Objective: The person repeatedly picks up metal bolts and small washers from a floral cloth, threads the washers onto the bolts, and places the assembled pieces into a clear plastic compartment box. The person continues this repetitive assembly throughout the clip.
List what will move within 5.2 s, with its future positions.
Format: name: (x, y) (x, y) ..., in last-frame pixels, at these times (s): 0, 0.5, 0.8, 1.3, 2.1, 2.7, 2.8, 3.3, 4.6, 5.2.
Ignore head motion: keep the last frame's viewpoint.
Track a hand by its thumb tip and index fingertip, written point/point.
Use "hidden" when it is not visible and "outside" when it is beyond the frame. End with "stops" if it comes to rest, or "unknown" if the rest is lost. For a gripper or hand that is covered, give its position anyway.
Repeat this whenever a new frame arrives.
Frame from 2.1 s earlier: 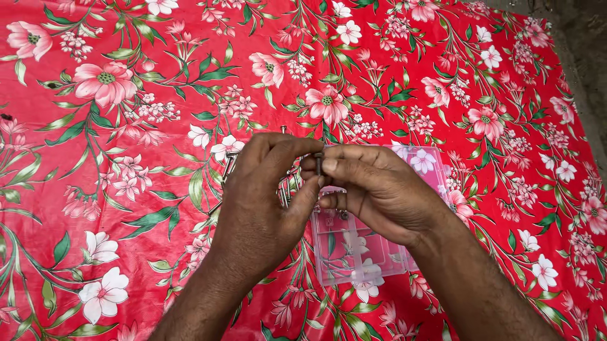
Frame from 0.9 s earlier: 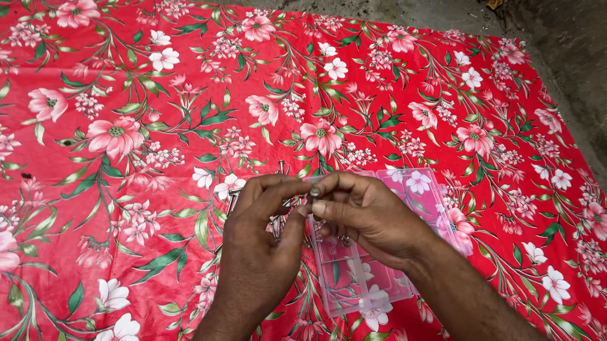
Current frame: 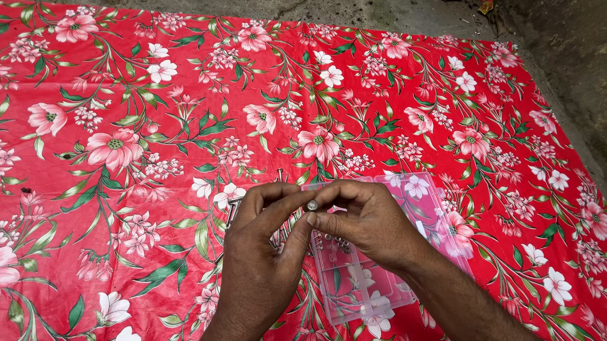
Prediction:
small dark metal bolt: (312, 206) (306, 204) (305, 204) (307, 206) (305, 209) (309, 213) (306, 214) (303, 214) hidden hidden
left hand: (308, 221)/(309, 195) (306, 218)/(308, 196) (301, 213)/(301, 192) (303, 221)/(299, 201) (299, 221)/(301, 196) (313, 232)/(307, 197) (311, 231)/(306, 197) (309, 231)/(305, 198) (294, 220)/(297, 206) (294, 217)/(296, 202)
right hand: (315, 219)/(311, 209) (315, 221)/(306, 215) (318, 211)/(309, 209) (321, 210)/(312, 197) (313, 219)/(306, 218) (321, 208)/(310, 217) (318, 210)/(310, 218) (314, 214)/(310, 218) (321, 198)/(320, 190) (321, 205)/(319, 190)

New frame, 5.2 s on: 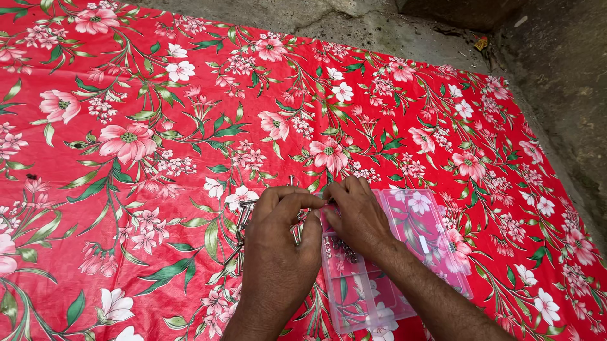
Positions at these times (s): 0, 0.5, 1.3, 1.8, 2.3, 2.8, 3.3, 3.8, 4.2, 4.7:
left hand: (316, 217)/(319, 203) (314, 216)/(317, 202) (314, 216)/(316, 204) (308, 213)/(310, 201) (300, 208)/(302, 197) (266, 192)/(252, 210) (264, 204)/(263, 205) (270, 208)/(268, 210) (273, 210)/(270, 212) (276, 210)/(273, 212)
right hand: (329, 211)/(329, 196) (330, 209)/(332, 202) (322, 207)/(339, 177) (324, 205)/(337, 176) (326, 207)/(339, 174) (302, 247)/(299, 240) (292, 267)/(293, 255) (282, 263)/(281, 247) (284, 267)/(280, 251) (299, 247)/(295, 235)

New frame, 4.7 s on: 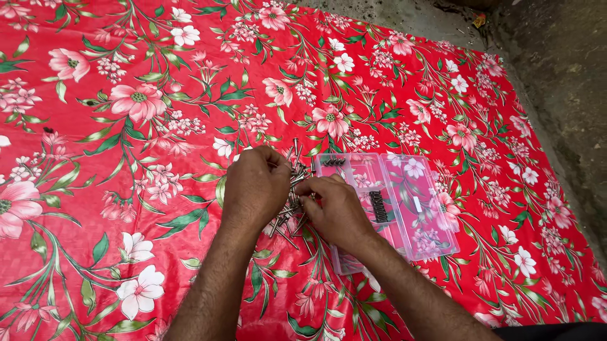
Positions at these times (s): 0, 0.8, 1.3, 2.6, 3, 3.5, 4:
small dark metal bolt: hidden (347, 152) (354, 153) (353, 158) (352, 158) (351, 159) (348, 166)
left hand: (284, 164)/(281, 167) (334, 178)/(338, 137) (351, 176)/(350, 141) (352, 175)/(352, 143) (351, 170)/(350, 146) (352, 177)/(351, 139) (351, 179)/(347, 149)
right hand: (304, 201)/(300, 190) (360, 149)/(347, 142) (363, 151)/(356, 125) (362, 154)/(346, 155) (362, 155)/(347, 154) (358, 161)/(348, 133) (360, 164)/(342, 167)

